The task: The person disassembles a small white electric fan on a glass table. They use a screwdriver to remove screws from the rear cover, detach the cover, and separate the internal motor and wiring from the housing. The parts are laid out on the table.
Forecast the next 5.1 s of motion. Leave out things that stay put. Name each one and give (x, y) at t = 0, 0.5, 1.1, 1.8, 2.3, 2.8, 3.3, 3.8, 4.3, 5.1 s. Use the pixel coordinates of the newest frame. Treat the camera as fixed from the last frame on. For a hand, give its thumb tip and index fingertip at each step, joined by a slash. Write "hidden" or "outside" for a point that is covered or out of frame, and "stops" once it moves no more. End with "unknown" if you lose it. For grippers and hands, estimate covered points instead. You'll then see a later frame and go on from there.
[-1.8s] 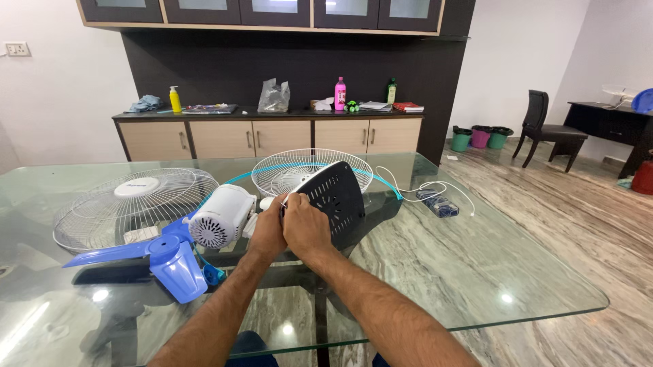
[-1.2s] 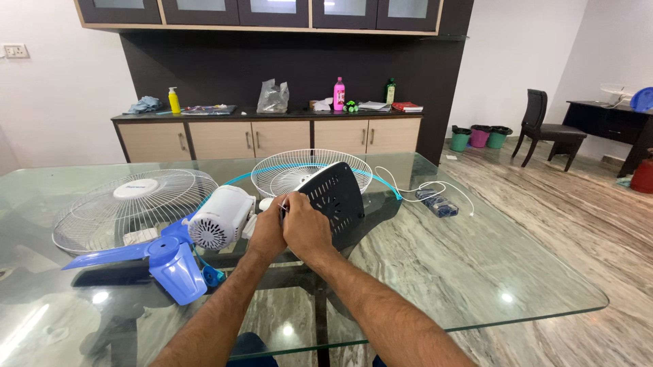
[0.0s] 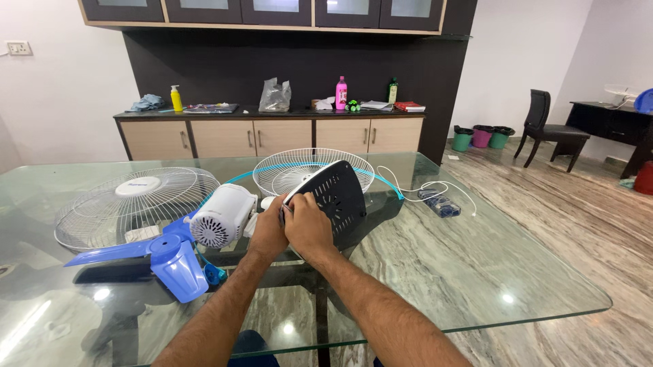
white fan body with black base plate: (325, 203) (325, 202) (324, 202) (325, 203) (308, 212) (281, 227) (279, 230) (278, 227) (276, 224) (274, 229)
small green-handled screwdriver: (287, 208) (287, 207) (286, 208) (287, 207) (347, 218) (373, 238) (366, 231) (357, 224) (334, 201) (327, 198)
left hand: (293, 219)/(288, 192) (293, 221)/(287, 194) (292, 220)/(286, 194) (290, 221)/(286, 194) (288, 213)/(280, 197) (246, 216)/(246, 204) (317, 210)/(307, 177) (317, 208)/(317, 178) (316, 206)/(316, 175) (315, 210)/(316, 180)
right hand: (285, 208)/(292, 209) (285, 213)/(292, 207) (283, 210)/(291, 209) (283, 210)/(293, 210) (340, 219)/(345, 218) (370, 242)/(376, 240) (382, 233)/(380, 216) (357, 231)/(356, 216) (331, 201)/(334, 200) (331, 205)/(334, 204)

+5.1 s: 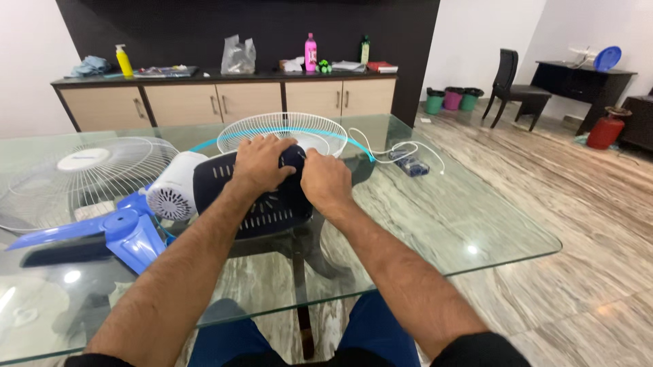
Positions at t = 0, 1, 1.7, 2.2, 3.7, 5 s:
right hand: (309, 165)/(312, 165) (305, 165)/(308, 164) (305, 174)/(308, 168) (307, 169)/(309, 167) (333, 179)/(334, 177) (323, 220)/(321, 234)

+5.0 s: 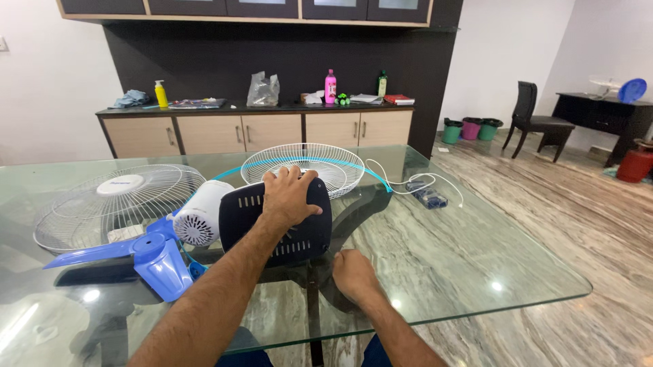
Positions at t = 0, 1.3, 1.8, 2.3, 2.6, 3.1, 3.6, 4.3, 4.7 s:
small green-handled screwdriver: hidden (333, 257) (335, 256) hidden hidden hidden (335, 270) stops
right hand: (339, 256)/(336, 269) (334, 263)/(340, 257) (335, 260)/(338, 266) (332, 258)/(334, 266) (331, 258)/(335, 264) (332, 256)/(335, 256) (327, 249)/(325, 262) (333, 254)/(326, 264) (332, 254)/(325, 266)

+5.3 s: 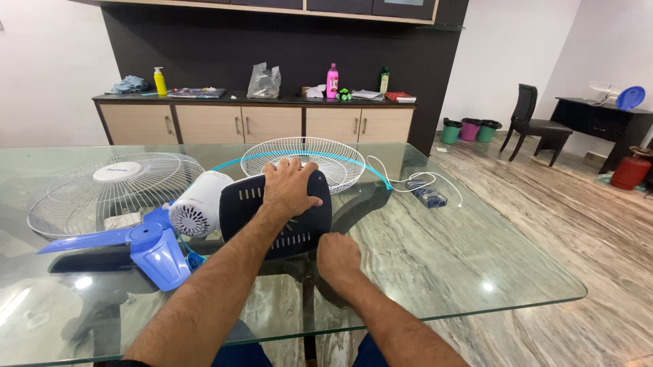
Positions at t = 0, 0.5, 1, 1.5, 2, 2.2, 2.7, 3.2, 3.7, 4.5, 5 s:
small green-handled screwdriver: (334, 265) (333, 266) (344, 235) (331, 237) (330, 240) (329, 241) (326, 242) (322, 247) hidden hidden (358, 223)
right hand: (328, 248)/(329, 251) (326, 248)/(324, 258) (329, 237)/(342, 248) (323, 239)/(335, 237) (323, 239)/(333, 236) (325, 231)/(328, 233) (327, 243)/(328, 238) (323, 245)/(320, 235) (320, 244)/(315, 235) (354, 221)/(354, 213) (353, 225)/(365, 218)

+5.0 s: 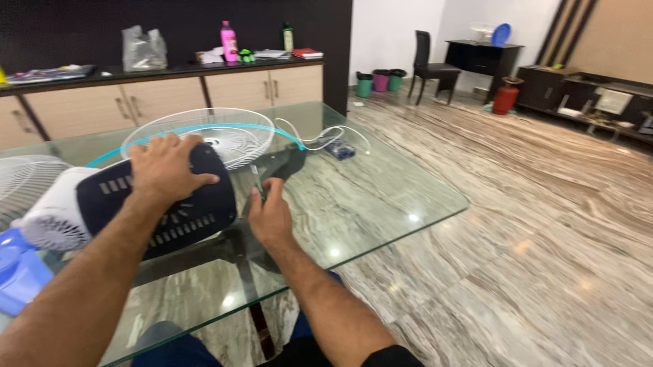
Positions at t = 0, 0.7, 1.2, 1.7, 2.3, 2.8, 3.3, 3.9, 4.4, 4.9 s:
white fan body with black base plate: (158, 201) (152, 205) (148, 205) stops
small green-handled screwdriver: (260, 187) (229, 164) (223, 165) (199, 158) (212, 156) (206, 155) (204, 156) (202, 157) (208, 159) (213, 161)
left hand: (217, 184)/(199, 143) (210, 183)/(191, 140) (208, 182)/(188, 142) (204, 181)/(188, 139) stops
right hand: (255, 189)/(267, 179) (219, 166)/(222, 154) (214, 167)/(216, 156) (199, 162)/(193, 153) (203, 150)/(219, 160) (196, 157)/(221, 160) (197, 162)/(215, 155) (199, 164)/(219, 162) (197, 162)/(214, 162) (206, 163)/(215, 159)

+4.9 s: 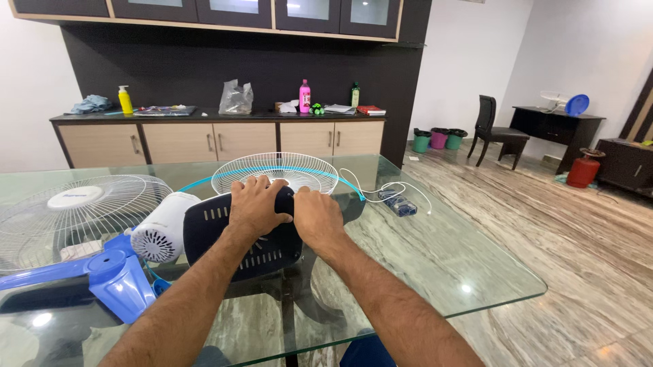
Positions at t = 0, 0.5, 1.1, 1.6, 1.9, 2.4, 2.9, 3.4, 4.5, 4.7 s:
small green-handled screwdriver: (305, 203) (309, 205) (294, 195) (303, 235) (302, 238) (303, 238) (303, 237) (308, 241) stops
left hand: (291, 222)/(283, 184) (291, 221)/(283, 183) (288, 214)/(281, 186) (293, 199)/(283, 187) (291, 195)/(286, 187) (289, 196)/(289, 193) (290, 196)/(292, 192) (295, 205)/(297, 201) (298, 203)/(300, 197) (298, 202)/(295, 196)
right hand: (299, 204)/(307, 201) (304, 207)/(315, 206) (288, 197)/(298, 196) (293, 233)/(304, 223) (292, 238)/(304, 233) (293, 238)/(304, 231) (293, 236)/(304, 229) (300, 243)/(309, 236) (302, 241)/(312, 231) (300, 240)/(309, 230)

